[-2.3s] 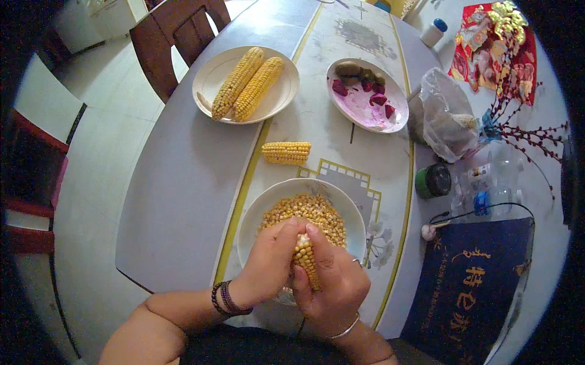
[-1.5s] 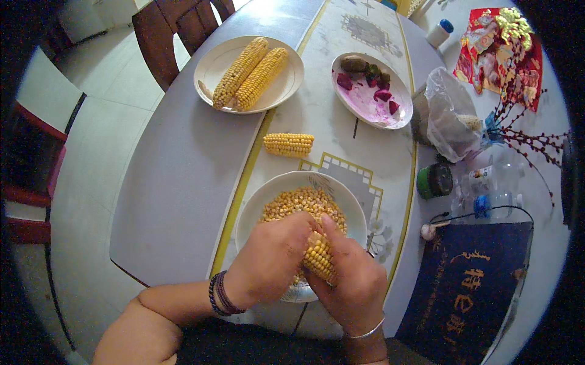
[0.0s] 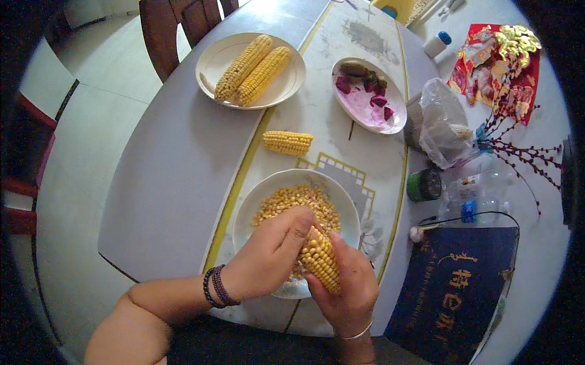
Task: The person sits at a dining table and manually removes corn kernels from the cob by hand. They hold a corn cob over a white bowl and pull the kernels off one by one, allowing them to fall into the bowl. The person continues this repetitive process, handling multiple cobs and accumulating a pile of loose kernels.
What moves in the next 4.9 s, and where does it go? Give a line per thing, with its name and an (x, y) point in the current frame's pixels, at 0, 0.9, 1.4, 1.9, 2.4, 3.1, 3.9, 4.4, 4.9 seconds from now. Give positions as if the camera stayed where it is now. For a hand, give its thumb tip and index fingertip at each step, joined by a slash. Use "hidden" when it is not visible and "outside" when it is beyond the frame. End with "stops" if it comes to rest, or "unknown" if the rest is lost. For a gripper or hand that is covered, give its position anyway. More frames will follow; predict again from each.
partly shelled corn cob piece: (320, 259) (328, 261) (327, 264) (337, 255) (330, 260) (326, 262) (321, 272) (317, 264) (347, 255)
left hand: (306, 216)/(316, 232) (324, 245)/(326, 224) (317, 241)/(326, 228) (313, 248)/(327, 233) (340, 275)/(333, 232) (331, 256)/(330, 235) (316, 247)/(325, 238) (309, 226)/(313, 226) (313, 231)/(331, 200)
right hand: (304, 274)/(333, 236) (305, 277)/(347, 224) (327, 273)/(341, 229) (329, 272)/(365, 227) (297, 280)/(346, 235) (306, 275)/(341, 223) (301, 288)/(328, 242) (301, 279)/(331, 236) (342, 268)/(368, 216)

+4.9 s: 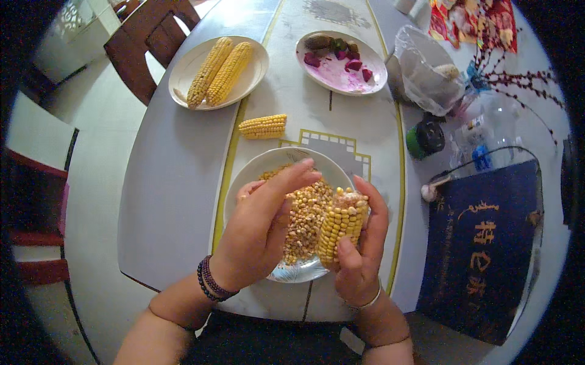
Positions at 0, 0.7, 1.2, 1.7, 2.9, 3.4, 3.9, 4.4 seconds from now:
partly shelled corn cob piece: (342, 226) (344, 221) (340, 222) (329, 217) (283, 211) (300, 222) (293, 222) (291, 222)
left hand: (296, 205)/(307, 169) (288, 219)/(312, 183) (280, 208)/(301, 159) (309, 226)/(312, 192) (266, 176)/(271, 202) (285, 212)/(285, 207) (286, 212)/(288, 200) (270, 195)/(280, 200)
right hand: (338, 240)/(358, 180) (342, 232)/(359, 175) (334, 237)/(356, 178) (326, 237)/(352, 190) (302, 207)/(304, 191) (326, 187)/(308, 198) (312, 199)/(298, 200) (321, 210)/(303, 191)

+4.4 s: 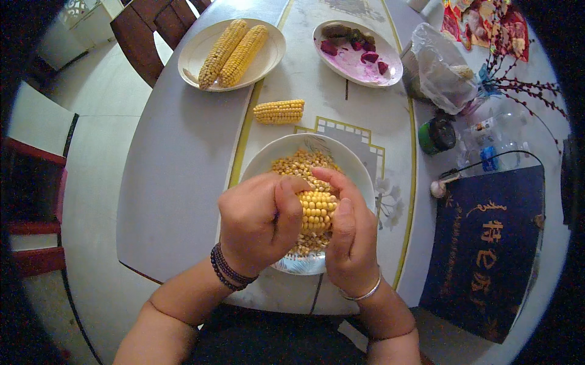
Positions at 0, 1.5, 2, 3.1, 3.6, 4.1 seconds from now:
partly shelled corn cob piece: (310, 211) (323, 204) (320, 207) (317, 209) (315, 210) (320, 216)
left hand: (290, 182)/(299, 187) (310, 195)/(311, 187) (307, 190)/(309, 192) (304, 187)/(317, 182) (302, 188)/(312, 185) (299, 183)/(322, 193)
right hand: (342, 200)/(322, 179) (337, 203)/(333, 171) (345, 199)/(330, 173) (341, 202)/(335, 168) (342, 205)/(331, 174) (349, 201)/(332, 179)

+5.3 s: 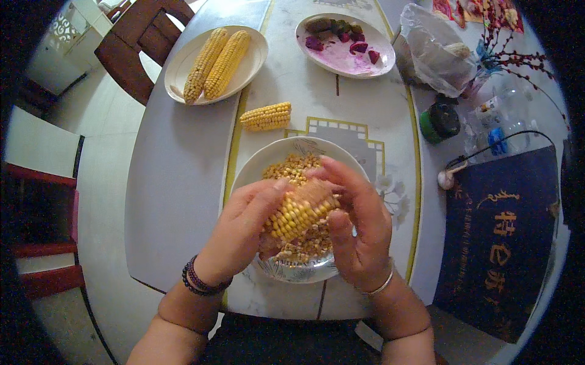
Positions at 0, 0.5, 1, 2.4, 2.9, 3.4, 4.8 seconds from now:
partly shelled corn cob piece: (298, 214) (287, 197) (290, 223) (266, 198) (274, 202) (282, 223) (294, 213)
left hand: (274, 171)/(302, 191) (281, 173)/(277, 170) (276, 204)/(272, 191) (241, 163)/(246, 177) (260, 168)/(252, 182) (290, 203)/(272, 191) (292, 223)/(270, 182)
right hand: (323, 211)/(323, 164) (300, 229)/(308, 175) (323, 210)/(304, 205) (317, 209)/(302, 188) (288, 233)/(296, 184) (324, 211)/(301, 199) (331, 201)/(307, 200)

